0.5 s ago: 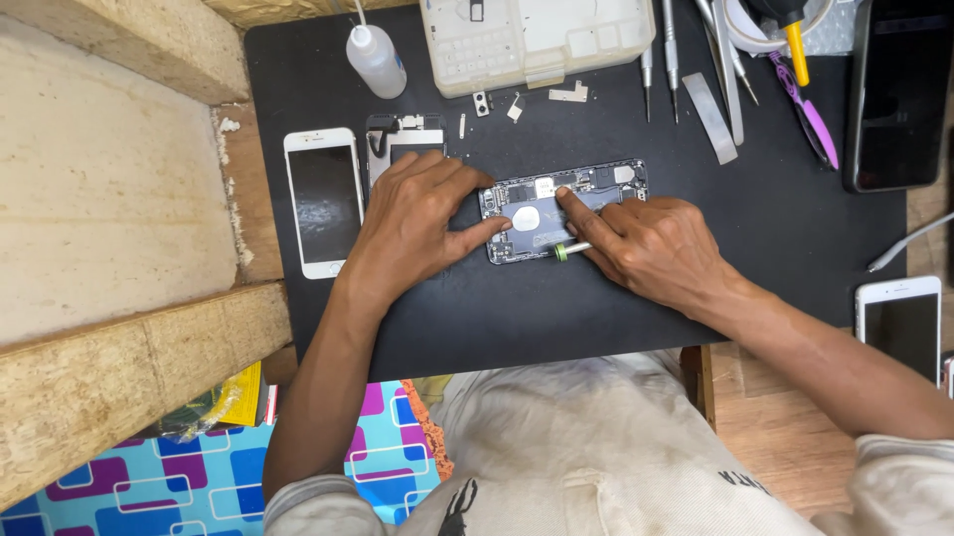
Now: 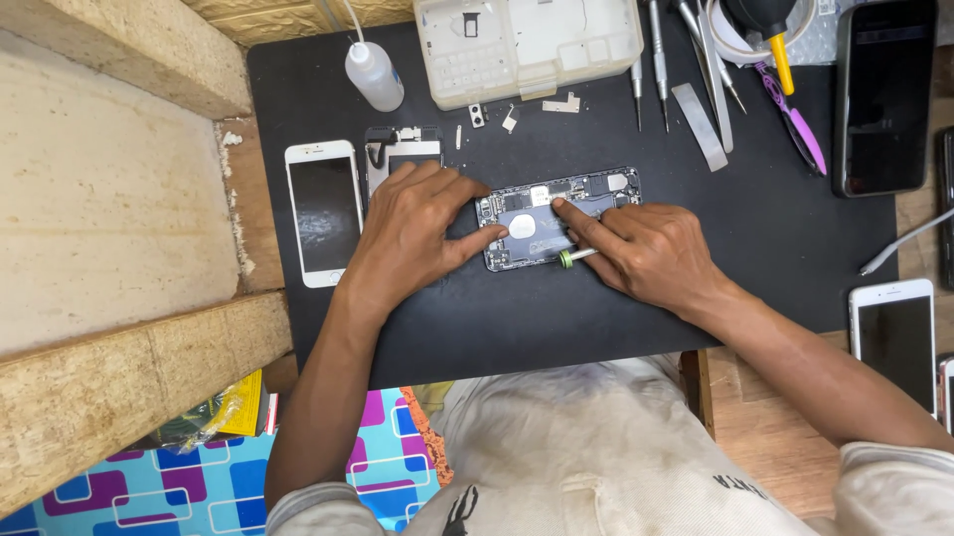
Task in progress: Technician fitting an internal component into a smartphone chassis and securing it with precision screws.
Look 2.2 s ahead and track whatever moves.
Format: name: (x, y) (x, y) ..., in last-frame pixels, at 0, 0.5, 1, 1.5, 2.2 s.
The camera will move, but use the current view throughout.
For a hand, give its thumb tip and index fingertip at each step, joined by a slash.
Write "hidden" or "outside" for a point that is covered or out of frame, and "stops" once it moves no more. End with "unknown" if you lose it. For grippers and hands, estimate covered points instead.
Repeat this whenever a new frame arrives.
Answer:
precision screwdriver with green cap: (584, 253) (581, 255) (578, 248) (747, 63) (663, 70)
left hand: (502, 232)/(487, 196) (500, 231)/(486, 195) (501, 230)/(487, 194) (486, 213)/(483, 193) (500, 209)/(483, 190)
right hand: (577, 230)/(558, 207) (577, 229)/(556, 204) (576, 227)/(558, 202) (735, 76)/(727, 61) (669, 92)/(676, 58)

